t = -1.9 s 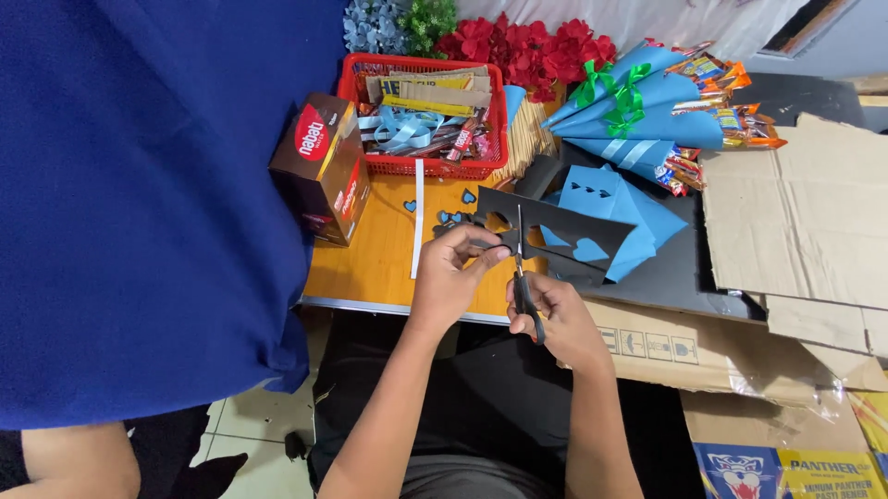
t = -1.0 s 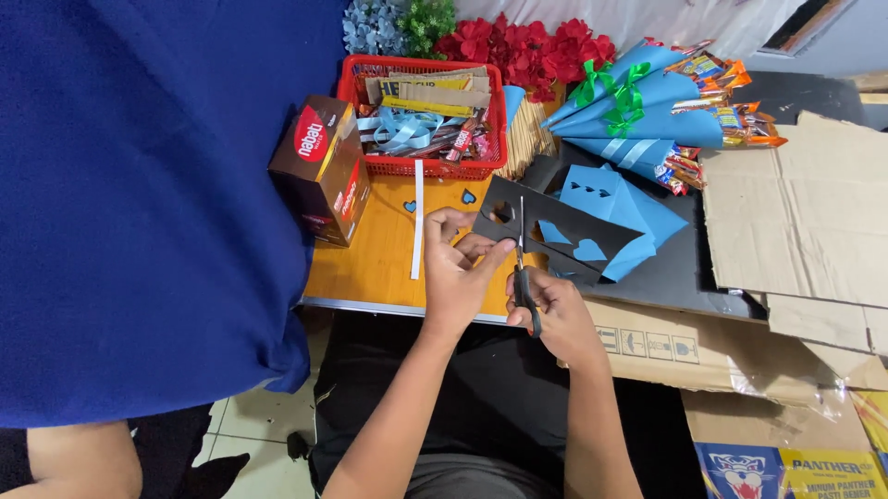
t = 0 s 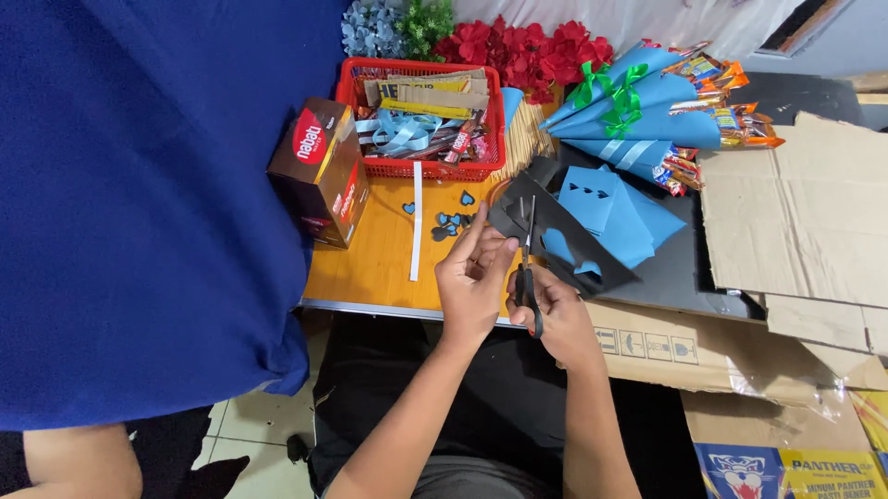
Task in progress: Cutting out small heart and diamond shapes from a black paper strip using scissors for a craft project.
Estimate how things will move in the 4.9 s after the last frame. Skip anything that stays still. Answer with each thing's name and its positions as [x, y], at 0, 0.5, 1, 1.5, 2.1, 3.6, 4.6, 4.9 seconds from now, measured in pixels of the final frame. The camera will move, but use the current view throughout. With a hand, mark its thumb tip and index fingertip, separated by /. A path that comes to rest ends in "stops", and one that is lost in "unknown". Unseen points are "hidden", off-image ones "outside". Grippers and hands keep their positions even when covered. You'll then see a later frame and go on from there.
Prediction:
left hand: [512, 246]/[484, 208] [507, 249]/[484, 200] [510, 249]/[491, 199] [503, 237]/[496, 222] [505, 245]/[509, 223] [517, 255]/[524, 234] [515, 248]/[514, 224] [517, 249]/[516, 223]
right hand: [499, 315]/[505, 294] [505, 326]/[505, 294] [509, 314]/[525, 302] [541, 285]/[489, 280] [488, 263]/[479, 285] [506, 300]/[516, 317] stops

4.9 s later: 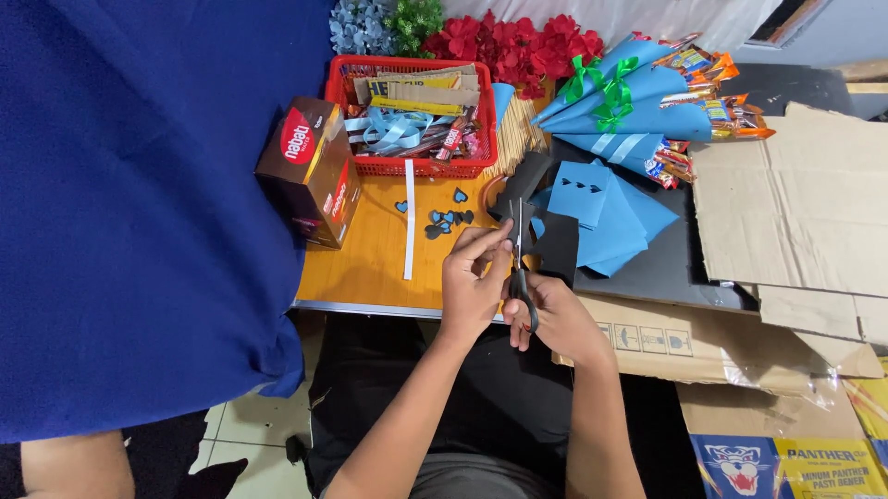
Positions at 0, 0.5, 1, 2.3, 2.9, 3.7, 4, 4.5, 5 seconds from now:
black-handled scissors: [519, 263] [521, 261] [521, 260] [524, 263] [525, 267] [526, 267] [522, 264] [516, 240] [511, 216]
black paper strip with heart holes: [549, 243] [551, 236] [552, 234] [552, 245] [553, 250] [552, 255] [550, 253] [540, 235] [513, 218]
small black paper heart: hidden hidden hidden hidden hidden hidden hidden [510, 222] [504, 205]
left hand: [510, 245]/[509, 219] [511, 244]/[510, 219] [512, 243]/[512, 223] [511, 247]/[512, 230] [514, 247]/[512, 237] [510, 251]/[520, 236] [509, 249]/[520, 233] [505, 226]/[513, 212] [499, 209]/[506, 195]
right hand: [502, 300]/[506, 311] [502, 297]/[509, 305] [504, 295]/[511, 308] [510, 308]/[514, 310] [527, 311]/[512, 314] [509, 318]/[514, 312] [507, 312]/[511, 310] [500, 280]/[505, 283] [492, 247]/[503, 253]

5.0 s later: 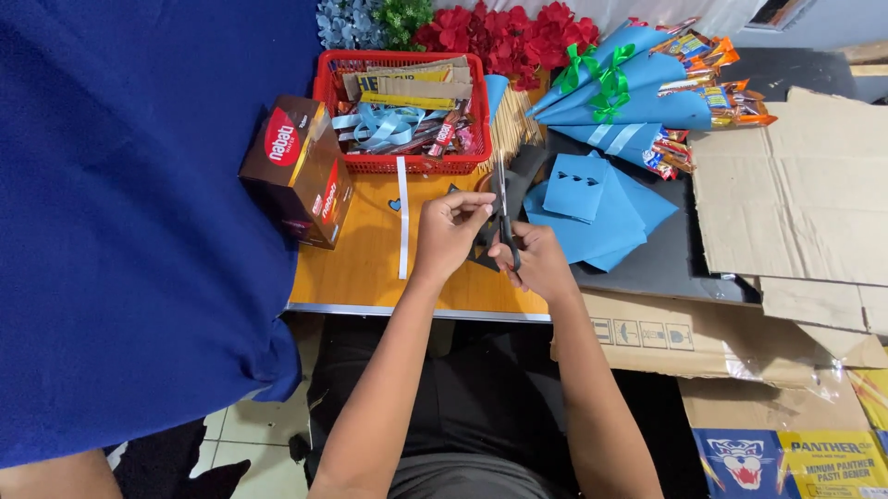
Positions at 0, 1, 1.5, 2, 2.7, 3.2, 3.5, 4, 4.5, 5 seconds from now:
black-handled scissors: [502, 215] [581, 220] [572, 224] [578, 222] [593, 226] [590, 224] [579, 223] [556, 213] [482, 185] [439, 192]
small black paper heart: [494, 204] [502, 234] [496, 235] [487, 226] [503, 238] [503, 240] [505, 245] [483, 237] [440, 204] [422, 198]
left hand: [489, 208]/[496, 193] [499, 237]/[506, 215] [490, 239]/[501, 229] [478, 228]/[485, 221] [489, 241]/[491, 221] [494, 240]/[498, 226] [504, 258]/[499, 236] [478, 240]/[479, 229] [394, 218]/[391, 212] [387, 196]/[384, 192]
right hand: [483, 247]/[495, 253] [507, 234]/[529, 221] [501, 251]/[525, 235] [506, 236]/[528, 229] [511, 235]/[537, 229] [512, 240]/[538, 230] [505, 243]/[531, 231] [487, 236]/[511, 224] [443, 211]/[457, 197] [430, 216]/[432, 203]

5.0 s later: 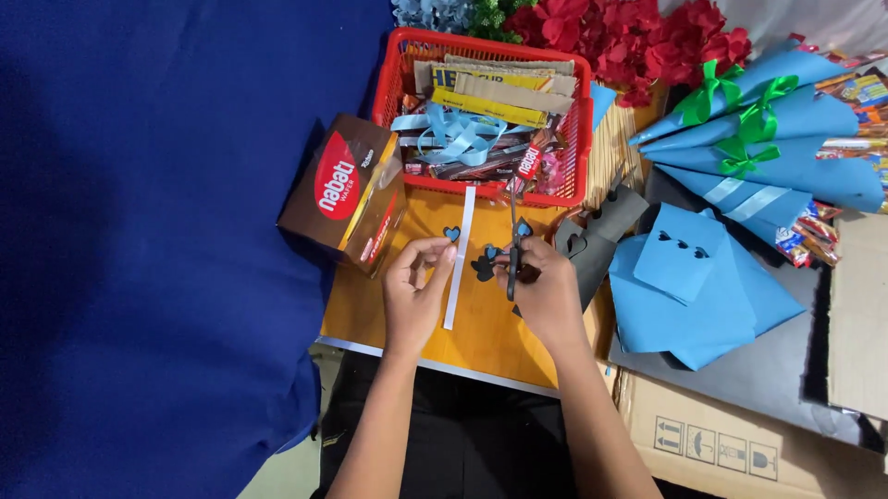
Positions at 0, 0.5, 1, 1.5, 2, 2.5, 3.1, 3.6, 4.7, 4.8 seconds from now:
black-handled scissors: [515, 243] [620, 266] [638, 271] [665, 275] [675, 301] [723, 354] [769, 331] [791, 358] [795, 385] [795, 385]
black paper strip with heart holes: [576, 263] [576, 263] [575, 277] [578, 269] [574, 301] [602, 331] [669, 350] [638, 345] [571, 329] [575, 323]
small black paper heart: [497, 259] hidden hidden hidden hidden hidden [605, 339] hidden hidden hidden
left hand: [454, 251]/[451, 242] [547, 288]/[542, 242] [563, 272]/[553, 238] [567, 270]/[569, 253] [580, 313]/[571, 310] [625, 341]/[602, 366] [716, 362]/[688, 388] [669, 361]/[651, 381] [575, 351]/[580, 348] [556, 348]/[560, 347]
right hand: [498, 270]/[503, 254] [580, 284]/[599, 277] [607, 290]/[623, 294] [614, 285]/[635, 278] [607, 332]/[630, 310] [690, 394]/[752, 385] [778, 373]/[817, 364] [777, 396]/[777, 369] [628, 362]/[661, 343] [640, 364]/[674, 345]

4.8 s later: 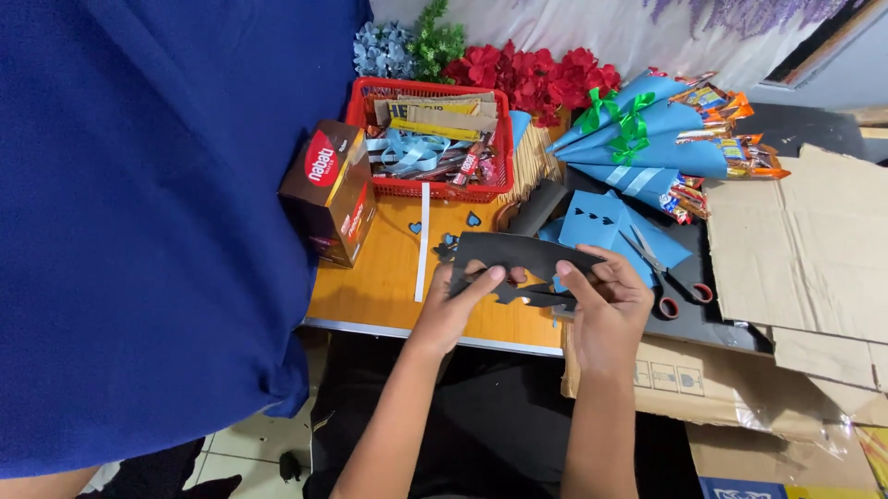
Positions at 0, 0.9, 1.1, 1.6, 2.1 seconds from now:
black paper strip with heart holes: [516, 269] [513, 300] [511, 299] [515, 296] [523, 296]
left hand: [497, 271]/[501, 274] [474, 258]/[491, 263] [489, 269]/[500, 268] [499, 280]/[507, 261] [505, 280]/[514, 266]
right hand: [557, 270]/[577, 252] [557, 283]/[559, 281] [552, 280]/[550, 279] [565, 272]/[564, 257] [562, 271]/[569, 256]

